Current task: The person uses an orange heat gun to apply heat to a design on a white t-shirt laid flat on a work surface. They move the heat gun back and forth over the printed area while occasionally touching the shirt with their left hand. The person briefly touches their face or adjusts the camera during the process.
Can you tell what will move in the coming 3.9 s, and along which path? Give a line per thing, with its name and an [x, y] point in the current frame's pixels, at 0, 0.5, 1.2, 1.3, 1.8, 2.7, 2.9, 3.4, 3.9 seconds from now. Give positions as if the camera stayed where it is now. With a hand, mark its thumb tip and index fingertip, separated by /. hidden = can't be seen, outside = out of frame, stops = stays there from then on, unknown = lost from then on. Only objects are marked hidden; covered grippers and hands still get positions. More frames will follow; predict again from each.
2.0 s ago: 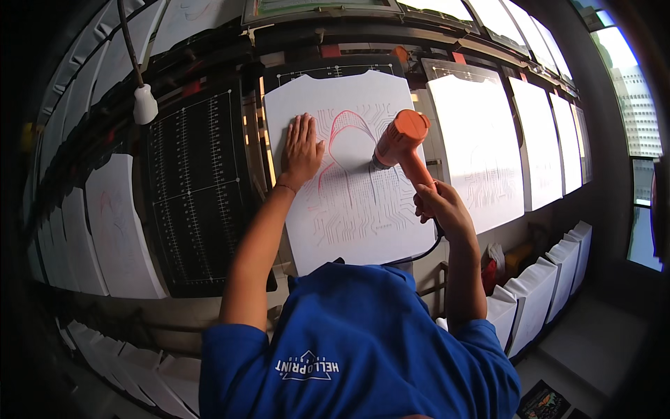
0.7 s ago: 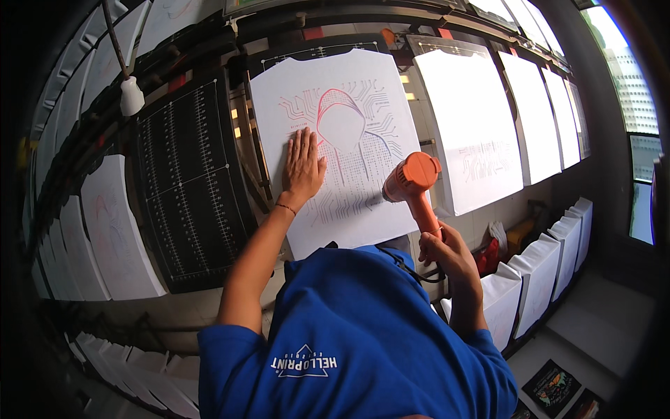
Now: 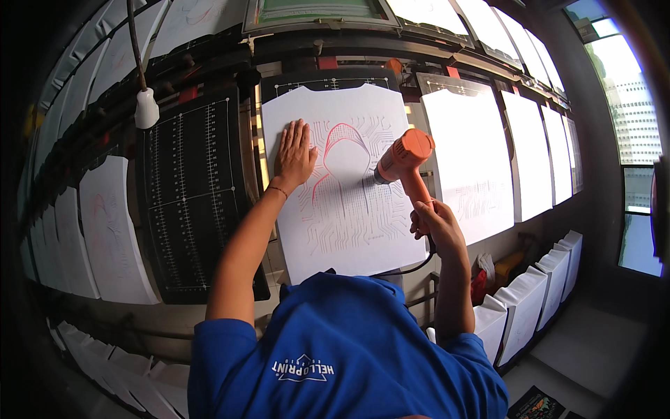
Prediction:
orange heat gun: [406, 160] [400, 147] [396, 107] [396, 99] [383, 92] [308, 98] [294, 104] [364, 131] [183, 268]
left hand: [315, 148]/[306, 124] [313, 154]/[303, 131] [312, 145]/[300, 124] [314, 149]/[302, 128] [314, 151]/[301, 130] [333, 225]/[321, 200] [335, 222]/[320, 199] [162, 221]/[133, 223] [148, 296]/[151, 299]
right hand: [417, 202]/[413, 210] [415, 187]/[412, 196] [407, 144]/[405, 155] [410, 133]/[408, 143] [392, 130]/[391, 140] [329, 137]/[332, 146] [321, 140]/[325, 147] [388, 169]/[378, 166] [213, 306]/[215, 296]

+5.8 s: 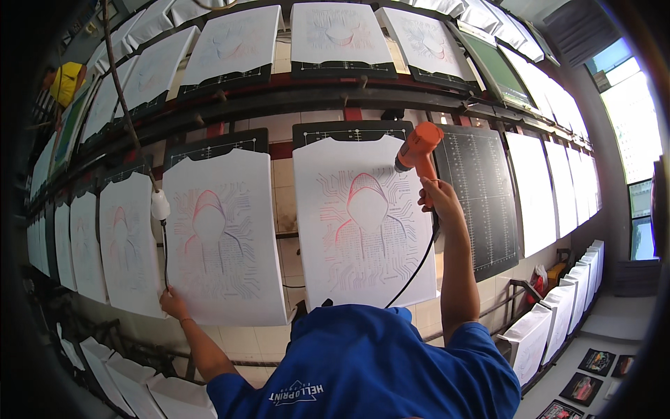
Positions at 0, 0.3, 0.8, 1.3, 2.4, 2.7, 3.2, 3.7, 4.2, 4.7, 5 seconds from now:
orange heat gun: [420, 149] [411, 147] [424, 157] [406, 161] [415, 186] [405, 176] [391, 150] [407, 188] [420, 199] [409, 189] [398, 168]
left hand: [168, 286]/[166, 289] [239, 256]/[233, 246] [290, 232]/[290, 220] [292, 233]/[286, 231] stops
right hand: [424, 179]/[422, 189] [420, 176]/[418, 187] [429, 189]/[428, 199] [419, 195]/[418, 205] [432, 219]/[433, 226] [419, 213]/[419, 221] [405, 184]/[405, 194] [425, 226]/[427, 233] [436, 235]/[435, 241] [427, 222]/[426, 230] [413, 204]/[412, 211]

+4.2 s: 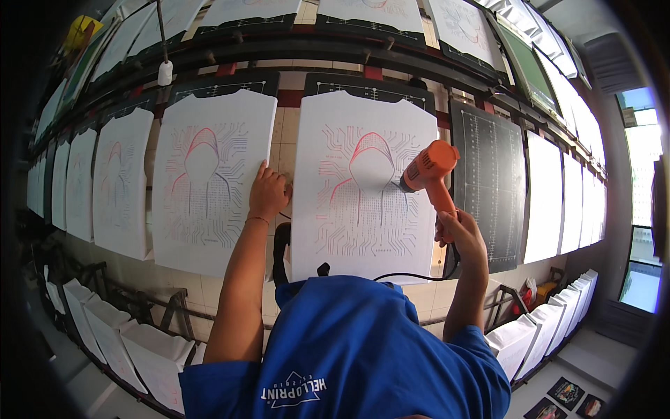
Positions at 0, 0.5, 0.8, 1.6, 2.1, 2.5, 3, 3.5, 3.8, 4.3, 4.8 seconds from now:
orange heat gun: [430, 169] [420, 155] [412, 130] [392, 109] [377, 123] [379, 115] [364, 98] [363, 126] [355, 131] [335, 115] [334, 99]
right hand: [442, 211]/[439, 219] [434, 195]/[431, 204] [422, 171]/[419, 180] [407, 147]/[406, 157] [399, 161]/[400, 172] [395, 157]/[396, 167] [376, 138]/[377, 148] [384, 170]/[387, 177] [383, 168]/[386, 177] [358, 158]/[363, 166] [354, 137]/[357, 146]

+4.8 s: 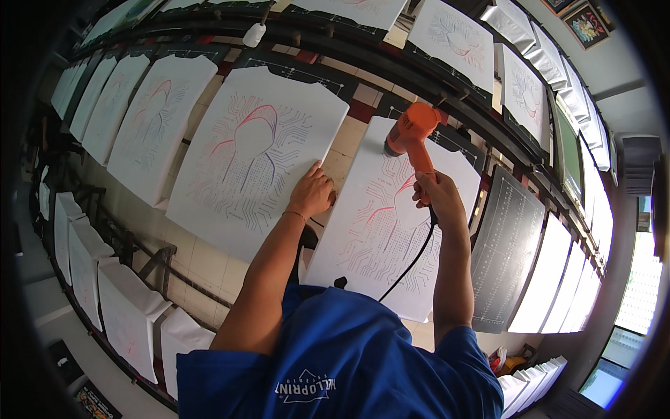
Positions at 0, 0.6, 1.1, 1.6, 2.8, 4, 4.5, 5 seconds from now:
orange heat gun: [412, 132] [429, 158] [406, 163] [391, 173] [381, 205] [451, 156] [493, 184] [461, 179]
left hand: [333, 192]/[326, 188] [331, 192]/[325, 189] [333, 185]/[335, 172] [332, 185]/[337, 167] [349, 221]/[357, 206] [435, 412]/[449, 407] [271, 194]/[269, 183] [187, 214]/[176, 211]
right hand: [418, 173]/[416, 182] [438, 199]/[435, 207] [418, 208]/[416, 216] [404, 221]/[402, 225] [391, 255]/[388, 260] [450, 193]/[441, 201] [480, 211]/[471, 219] [452, 217]/[444, 224]

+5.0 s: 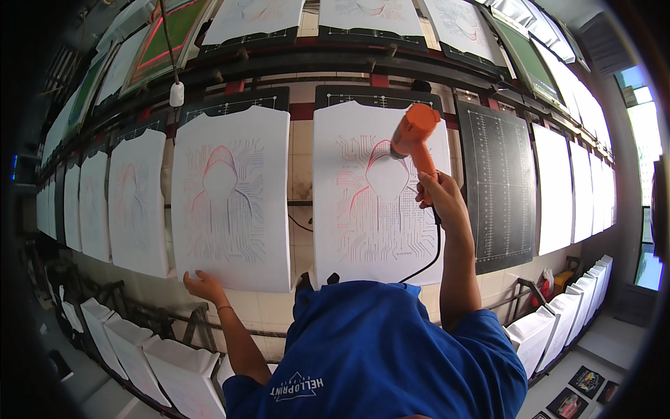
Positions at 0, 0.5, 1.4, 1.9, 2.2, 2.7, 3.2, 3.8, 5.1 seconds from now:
orange heat gun: [415, 133] [397, 132] [399, 180] [376, 190] [377, 196] [398, 205] [397, 211] [358, 219] [359, 223]
left hand: [196, 272]/[186, 274] [197, 276]/[196, 280] [206, 278]/[209, 280] [215, 279]/[219, 281] stops
right hand: [422, 174]/[419, 183] [409, 171]/[407, 184] [411, 223]/[411, 226] [399, 230]/[398, 237] [399, 238]/[400, 243] [416, 245]/[414, 248] [415, 253]/[413, 255] [384, 261]/[387, 263] [385, 268]/[387, 268]

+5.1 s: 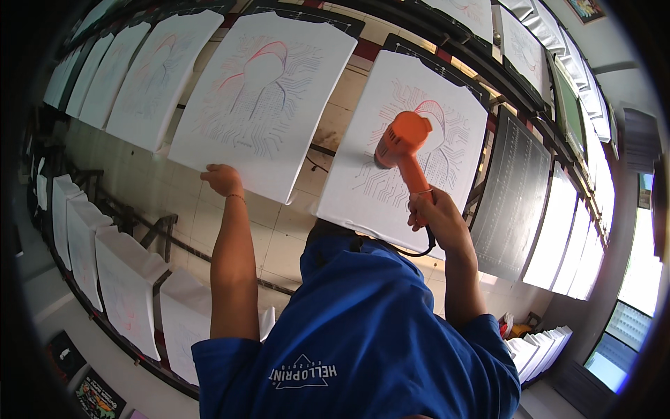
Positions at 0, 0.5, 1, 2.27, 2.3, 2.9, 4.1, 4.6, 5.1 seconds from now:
orange heat gun: [402, 142] [418, 150] [401, 172] [426, 173] [424, 180] [436, 194] [448, 120] [458, 142] [466, 140]
left hand: [209, 166]/[211, 173] [208, 167]/[210, 174] [208, 167]/[211, 173] [230, 162]/[207, 161] [238, 161]/[213, 156] [377, 168]/[372, 140] [371, 184]/[373, 155] [388, 158]/[391, 130] [390, 148]/[394, 122]
right hand: [412, 196]/[410, 202] [428, 202]/[424, 207] [420, 223]/[417, 227] [436, 221]/[431, 228] [435, 227]/[430, 235] [443, 243]/[434, 247] [444, 162]/[438, 172] [454, 186]/[445, 194] [465, 180]/[455, 190]

